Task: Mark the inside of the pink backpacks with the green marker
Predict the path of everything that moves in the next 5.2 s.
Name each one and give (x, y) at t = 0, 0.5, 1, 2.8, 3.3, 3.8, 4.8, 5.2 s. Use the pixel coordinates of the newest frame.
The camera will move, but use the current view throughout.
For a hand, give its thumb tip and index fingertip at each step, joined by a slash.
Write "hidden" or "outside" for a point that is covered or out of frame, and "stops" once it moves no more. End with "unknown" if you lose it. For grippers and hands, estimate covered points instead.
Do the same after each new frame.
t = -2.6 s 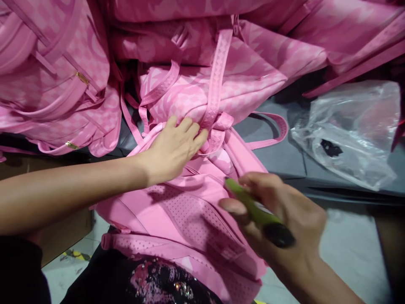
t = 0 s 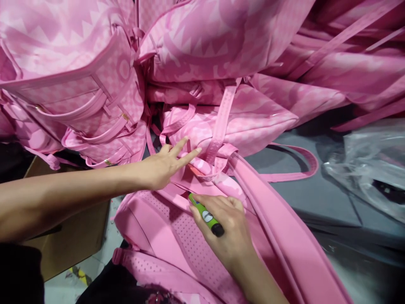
green marker: (206, 215) (183, 200) (181, 200) hidden outside (399, 192) (384, 151) (328, 181)
pink backpack: (212, 236) (206, 228) (199, 230) hidden (199, 202) (196, 214) (199, 217) (197, 252)
left hand: (163, 173)/(200, 150) (162, 171)/(188, 144) (160, 168)/(188, 145) unknown
right hand: (195, 205)/(192, 199) (174, 192)/(173, 187) (172, 193)/(171, 186) outside outside outside/(376, 166) (356, 153)/(365, 156) (273, 179)/(269, 178)

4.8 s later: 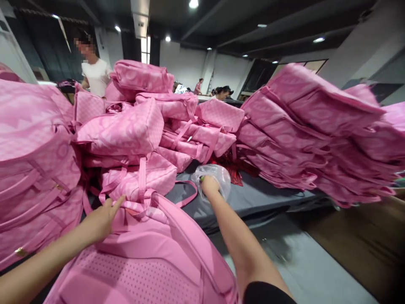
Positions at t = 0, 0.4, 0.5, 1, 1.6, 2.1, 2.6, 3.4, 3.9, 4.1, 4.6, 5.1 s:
green marker: (201, 179) (178, 196) (158, 207) (141, 225) (138, 231) (210, 193) (193, 198) (145, 211) (131, 233) (135, 233) (120, 242) (114, 239)
pink backpack: (142, 258) (143, 290) (140, 293) (126, 283) (123, 280) (128, 265) (115, 271) (122, 281) (128, 279) (130, 274) (129, 267) (124, 267)
black card tag: hidden (156, 203) (136, 212) (121, 229) (117, 231) (115, 223) (125, 220) (127, 213) (118, 239) (120, 239) hidden hidden
left hand: (102, 225)/(120, 198) (103, 223)/(123, 197) (104, 223)/(122, 197) (109, 235)/(110, 235) (105, 229)/(111, 229) (111, 224)/(111, 228) (117, 223)/(115, 226) (107, 245)/(108, 231) (97, 251)/(103, 247) (97, 249)/(102, 245) (96, 248)/(91, 223) (95, 246)/(94, 223)
right hand: (196, 181)/(199, 182) (165, 202)/(166, 203) (147, 212)/(149, 212) (139, 227)/(131, 229) (132, 225)/(130, 232) (208, 195)/(210, 196) unknown

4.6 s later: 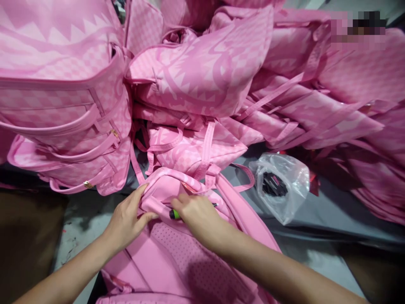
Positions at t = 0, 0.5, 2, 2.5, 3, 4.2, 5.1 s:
green marker: (175, 215) (169, 210) hidden hidden (132, 46) (155, 93) (284, 239)
pink backpack: (190, 249) (182, 242) hidden hidden outside outside outside
pink backpack: (201, 68) (201, 68) (201, 68) (201, 68) (201, 68) (209, 67) (256, 182)

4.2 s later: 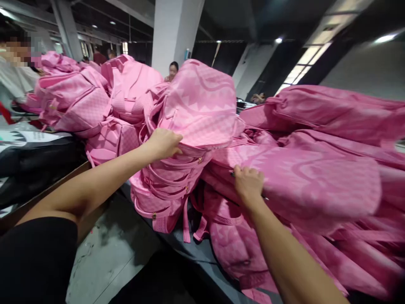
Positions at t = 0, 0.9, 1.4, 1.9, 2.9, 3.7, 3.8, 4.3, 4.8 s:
green marker: (233, 173) outside hidden hidden outside hidden hidden hidden outside
pink backpack: (297, 182) outside outside outside outside outside outside outside outside
left hand: (179, 149)/(174, 141) (252, 251)/(269, 263) unknown
right hand: (241, 172)/(241, 168) outside unknown

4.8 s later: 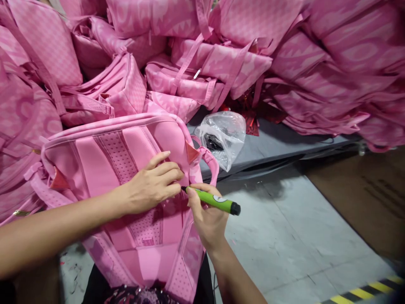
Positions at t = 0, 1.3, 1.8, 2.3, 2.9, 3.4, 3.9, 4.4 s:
green marker: (213, 200) hidden hidden hidden (152, 241) (169, 208) (173, 210) (171, 181)
pink backpack: (130, 198) (151, 175) (138, 181) (129, 243) (156, 241) (159, 239) (166, 228) (168, 226)
left hand: (178, 188)/(174, 190) (177, 182)/(180, 181) (178, 203)/(181, 192) (123, 194)/(138, 181) (130, 200)/(135, 166) (147, 184)/(157, 151) (149, 190)/(167, 164) (150, 183)/(161, 159)

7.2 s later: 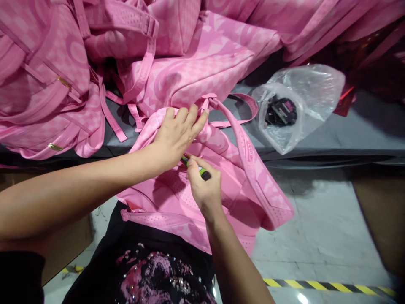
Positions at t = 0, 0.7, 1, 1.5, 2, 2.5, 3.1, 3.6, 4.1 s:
green marker: (197, 168) (192, 168) (192, 167) (194, 165) (184, 171) (174, 170) (168, 169) (183, 176) (304, 131)
pink backpack: (202, 186) (211, 191) (213, 192) (216, 196) (216, 196) (206, 196) (197, 194) (190, 196) (201, 174)
left hand: (184, 133)/(206, 112) (157, 154)/(189, 120) (159, 148)/(185, 123) (144, 147)/(171, 116) (145, 145)/(164, 106) (140, 145)/(164, 109) (140, 144)/(163, 111) (147, 144)/(160, 111) (145, 144)/(158, 117)
right hand: (192, 160)/(187, 156) (190, 161)/(183, 156) (188, 161)/(181, 157) (189, 160)/(184, 160) (178, 168)/(174, 160) (166, 168)/(163, 161) (164, 166)/(161, 160) (184, 172)/(175, 166) (276, 114)/(286, 106)

